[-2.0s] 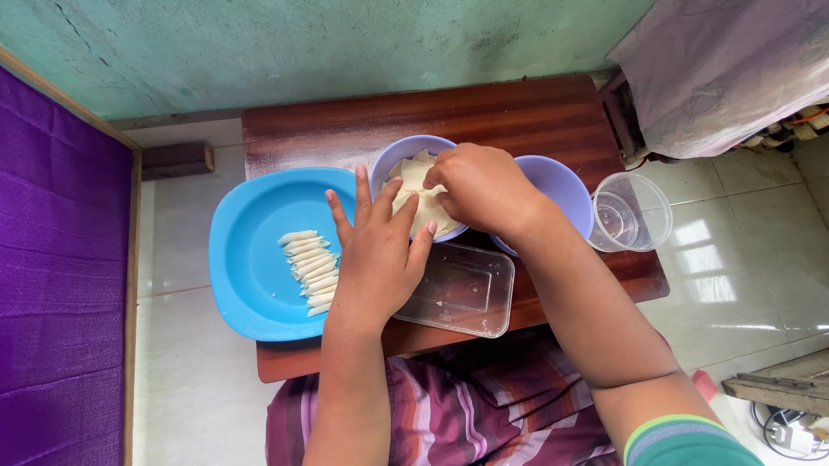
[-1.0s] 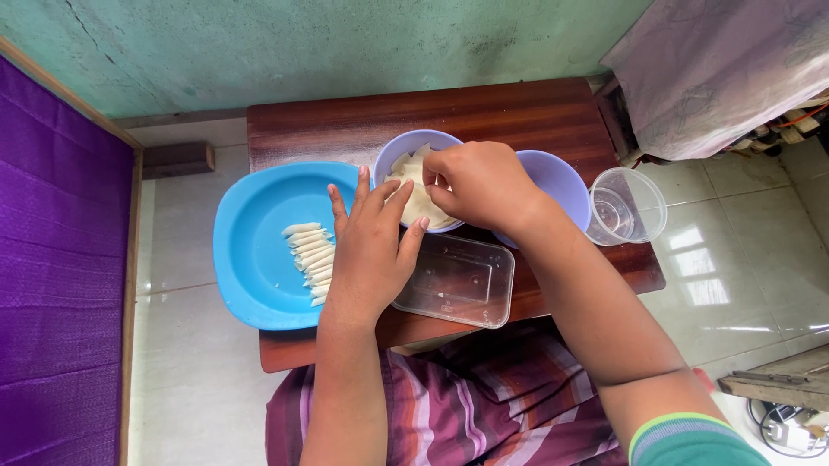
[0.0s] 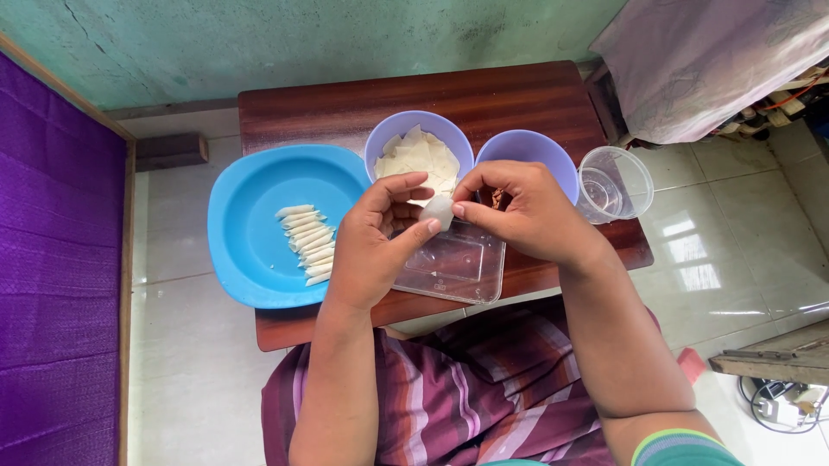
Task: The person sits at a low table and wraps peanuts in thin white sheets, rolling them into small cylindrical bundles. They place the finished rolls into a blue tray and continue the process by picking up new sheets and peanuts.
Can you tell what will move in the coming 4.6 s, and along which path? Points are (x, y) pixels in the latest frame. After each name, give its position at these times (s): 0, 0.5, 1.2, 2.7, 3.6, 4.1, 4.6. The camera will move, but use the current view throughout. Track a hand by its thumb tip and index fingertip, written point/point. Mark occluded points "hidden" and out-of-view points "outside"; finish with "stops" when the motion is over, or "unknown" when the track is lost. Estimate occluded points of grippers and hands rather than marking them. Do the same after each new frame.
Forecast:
thin white wrapper sheet: (438, 211) (426, 157) hidden hidden hidden hidden hidden
left hand: (443, 223)/(427, 175) (400, 187)/(404, 168) (388, 192)/(393, 166) (448, 264)/(458, 242) (443, 272)/(447, 246) stops
right hand: (458, 213)/(459, 207) (437, 147)/(446, 148) (422, 192)/(424, 188) (472, 255)/(472, 246) (466, 281)/(466, 242) (468, 281)/(465, 255) (466, 278)/(466, 252)

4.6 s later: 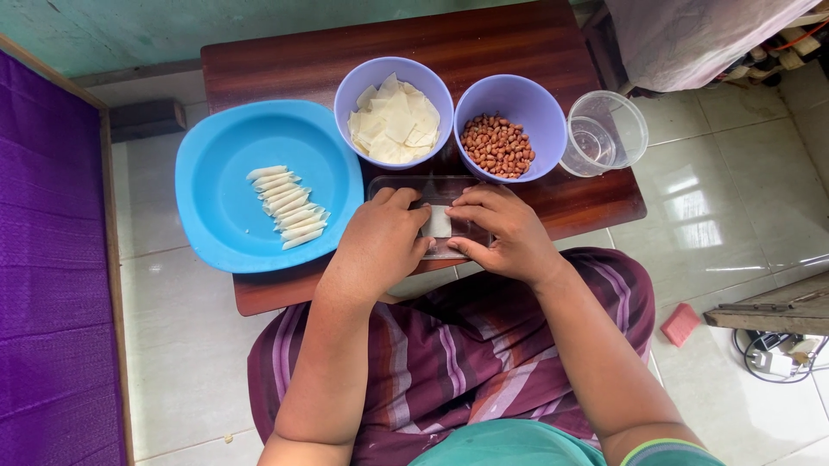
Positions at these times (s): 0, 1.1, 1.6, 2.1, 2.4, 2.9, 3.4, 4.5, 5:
thin white wrapper sheet: (439, 221) (439, 233) (444, 226) (441, 230) (440, 228) (452, 233) (450, 229) (439, 231) (443, 230)
left hand: (425, 240)/(425, 213) (444, 241)/(432, 214) (442, 241)/(435, 216) (443, 240)/(434, 214) (441, 240)/(433, 212) (452, 244)/(444, 210) (451, 240)/(441, 209) (424, 238)/(429, 219) (436, 240)/(433, 236)
right hand: (449, 240)/(448, 213) (455, 244)/(454, 227) (455, 246)/(451, 230) (459, 246)/(451, 232) (457, 246)/(450, 229) (461, 252)/(459, 230) (462, 250)/(459, 228) (452, 250)/(452, 228) (454, 246)/(453, 221)

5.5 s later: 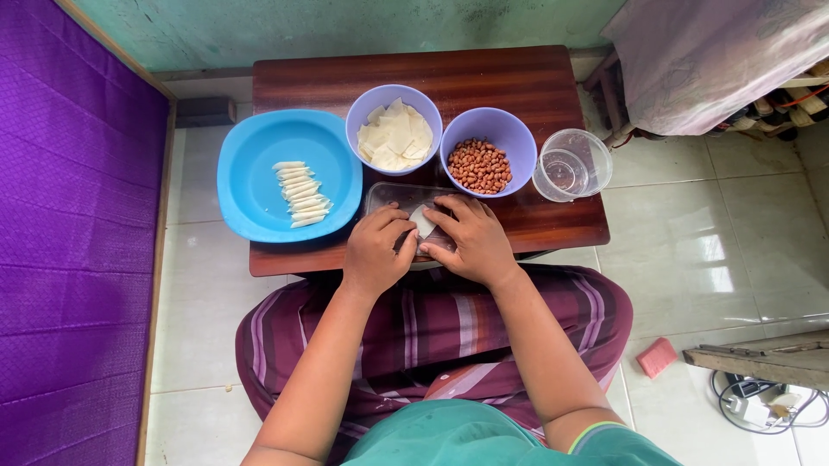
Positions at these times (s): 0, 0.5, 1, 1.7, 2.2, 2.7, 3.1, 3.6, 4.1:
left hand: (416, 230)/(414, 226) (416, 234)/(415, 222) (424, 243)/(421, 222) (421, 230)/(414, 230) (421, 230)/(417, 223) (425, 233)/(419, 210) (423, 230)/(415, 221) (420, 224)/(414, 225) (428, 227)/(421, 213)
right hand: (424, 245)/(426, 211) (430, 240)/(426, 219) (434, 232)/(435, 230) (435, 233)/(437, 231) (433, 228)/(435, 232) (438, 223)/(434, 226) (437, 223)/(433, 223) (434, 224)/(428, 220) (438, 221)/(435, 218)

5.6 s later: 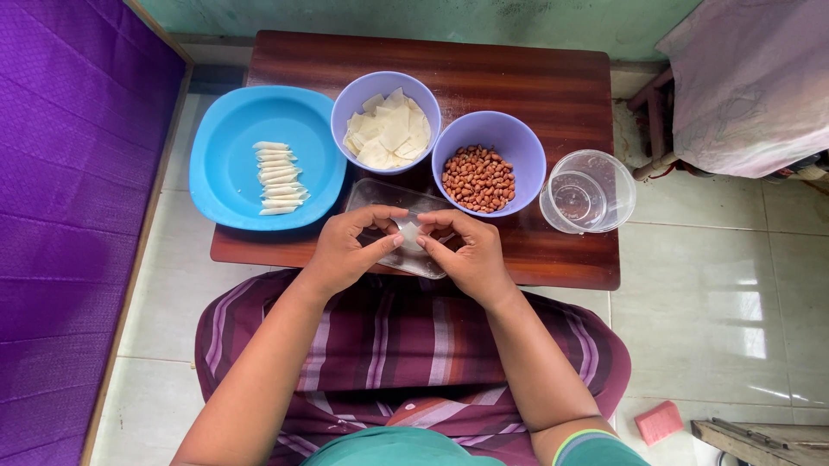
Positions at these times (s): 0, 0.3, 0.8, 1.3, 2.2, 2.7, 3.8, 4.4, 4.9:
left hand: (403, 242)/(406, 217) (405, 245)/(405, 231) (404, 245)/(403, 237) (403, 244)/(403, 236) (404, 244)/(405, 226) (404, 245)/(407, 207) (399, 238)/(400, 230) (389, 235)/(402, 224) (398, 240)/(407, 227)
right hand: (415, 238)/(417, 222) (415, 238)/(418, 224) (416, 242)/(416, 235) (416, 243)/(416, 237) (416, 241)/(418, 233) (413, 238)/(417, 215) (418, 239)/(413, 232) (420, 240)/(411, 238) (414, 243)/(411, 243)

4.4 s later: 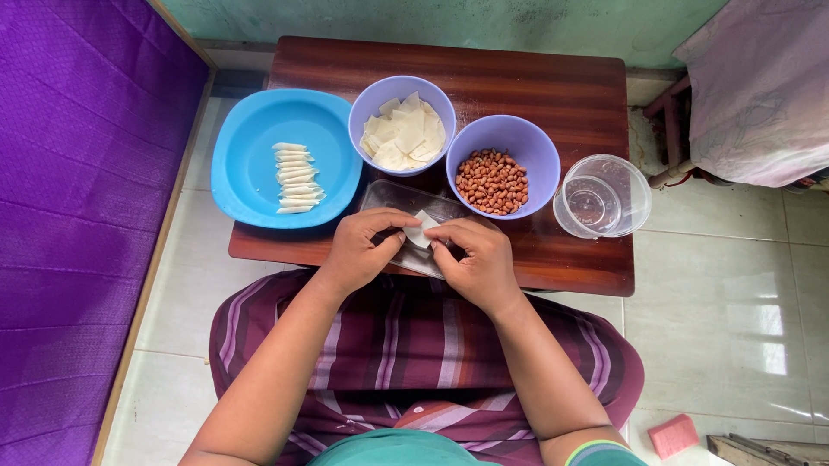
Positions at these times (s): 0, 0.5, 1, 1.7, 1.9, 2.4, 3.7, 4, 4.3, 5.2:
left hand: (404, 236)/(416, 225) (412, 241)/(422, 228) (411, 236)/(418, 222) (415, 237)/(419, 224) (415, 236)/(420, 226) (411, 240)/(421, 226) (418, 237)/(423, 225) (417, 240)/(421, 232) stops
right hand: (434, 241)/(425, 239) (428, 243)/(425, 243) (436, 237)/(432, 235) (429, 238)/(437, 242) (427, 238)/(432, 235) (426, 241)/(432, 240) (440, 237)/(440, 226) (438, 243)/(441, 223) (436, 243)/(440, 233) (433, 244)/(436, 234)

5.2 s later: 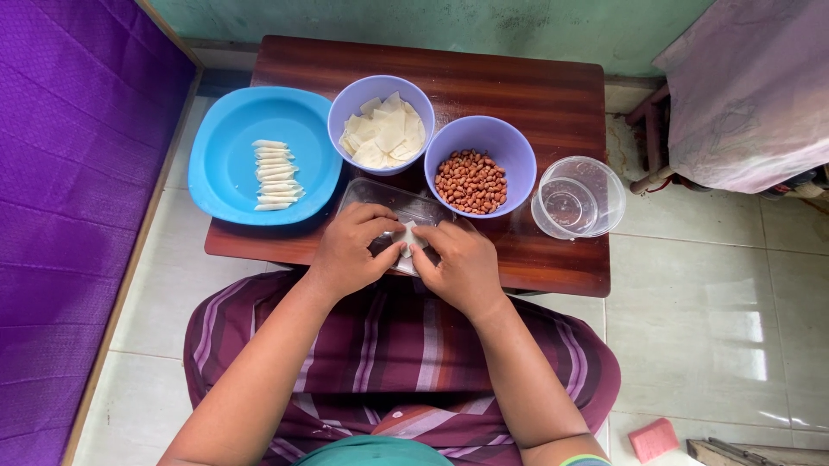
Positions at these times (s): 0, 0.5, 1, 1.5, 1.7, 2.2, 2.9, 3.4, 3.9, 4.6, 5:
left hand: (402, 244)/(399, 231) (398, 245)/(395, 234) (426, 212)/(435, 206) (459, 192)/(464, 169) (456, 187)/(464, 162) (457, 192)/(464, 169) (449, 183)/(458, 181) (448, 193)/(452, 192) (445, 195)/(456, 183) (442, 202)/(450, 190) (440, 203)/(450, 193)
right hand: (412, 245)/(416, 236) (410, 256)/(408, 250) (503, 193)/(497, 190) (484, 192)/(470, 159) (487, 192)/(470, 158) (486, 189)/(469, 154) (480, 187)/(474, 152) (472, 195)/(470, 173) (477, 200)/(473, 183) (480, 202)/(476, 191) (481, 204)/(477, 192)

